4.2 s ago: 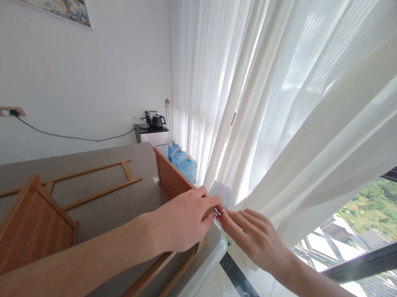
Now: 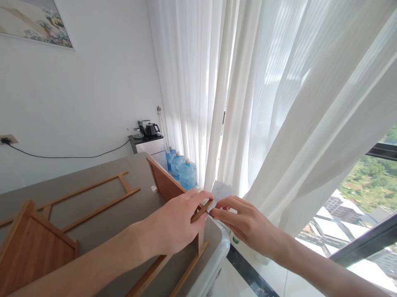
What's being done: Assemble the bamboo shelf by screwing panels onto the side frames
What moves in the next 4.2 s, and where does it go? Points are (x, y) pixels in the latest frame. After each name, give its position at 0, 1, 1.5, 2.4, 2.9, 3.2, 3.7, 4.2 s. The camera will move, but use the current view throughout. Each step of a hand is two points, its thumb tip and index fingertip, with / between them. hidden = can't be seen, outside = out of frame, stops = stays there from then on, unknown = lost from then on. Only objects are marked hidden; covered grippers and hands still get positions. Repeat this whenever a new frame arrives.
right hand: (221, 216)/(211, 216) (218, 221)/(208, 220) (222, 216)/(212, 219) (225, 216)/(210, 216) (215, 218)/(207, 222) (216, 225)/(209, 225) (229, 215)/(212, 216) (224, 212)/(213, 216)

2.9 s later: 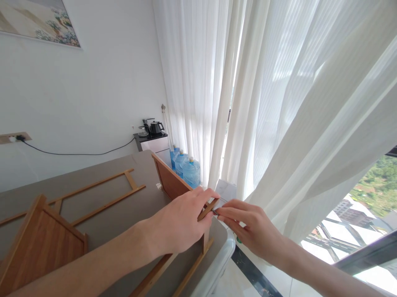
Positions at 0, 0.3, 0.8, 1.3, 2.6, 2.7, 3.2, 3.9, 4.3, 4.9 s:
right hand: (222, 217)/(213, 221) (223, 224)/(216, 224) (237, 215)/(219, 215) (231, 212)/(220, 215) (231, 214)/(217, 217) (232, 214)/(217, 217) (233, 211)/(217, 215) (229, 208)/(217, 213) (227, 217)/(217, 218) (227, 214)/(220, 219)

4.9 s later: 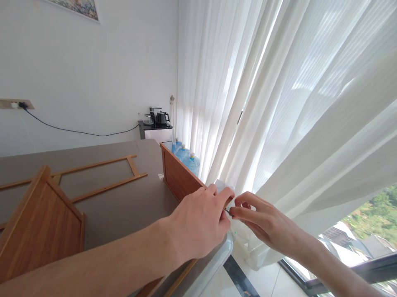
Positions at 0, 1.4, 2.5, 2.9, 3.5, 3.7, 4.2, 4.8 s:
right hand: (240, 216)/(232, 220) (247, 212)/(235, 217) (240, 215)/(230, 219) (233, 219)/(228, 231) (239, 216)/(230, 218) (241, 215)/(230, 217) (243, 213)/(232, 215) (230, 219)/(226, 232)

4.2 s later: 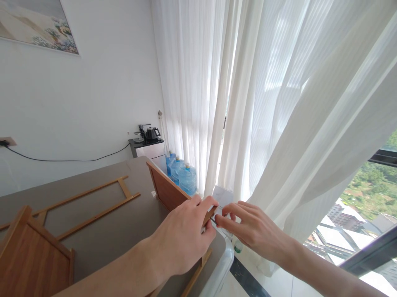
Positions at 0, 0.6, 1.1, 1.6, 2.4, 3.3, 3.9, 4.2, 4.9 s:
right hand: (228, 219)/(218, 222) (216, 227)/(215, 242) (220, 232)/(216, 238) (222, 228)/(216, 232) (231, 222)/(219, 222) (228, 221)/(219, 222) (221, 228)/(216, 231) (227, 226)/(217, 224) (227, 221)/(218, 221)

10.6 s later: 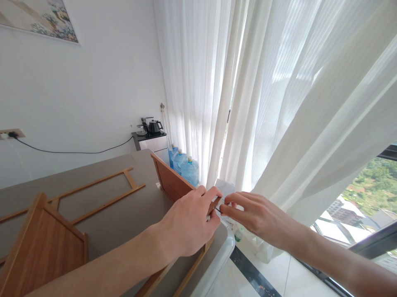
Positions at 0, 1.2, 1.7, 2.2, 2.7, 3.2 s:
right hand: (232, 209)/(222, 213) (220, 215)/(216, 221) (223, 216)/(219, 220) stops

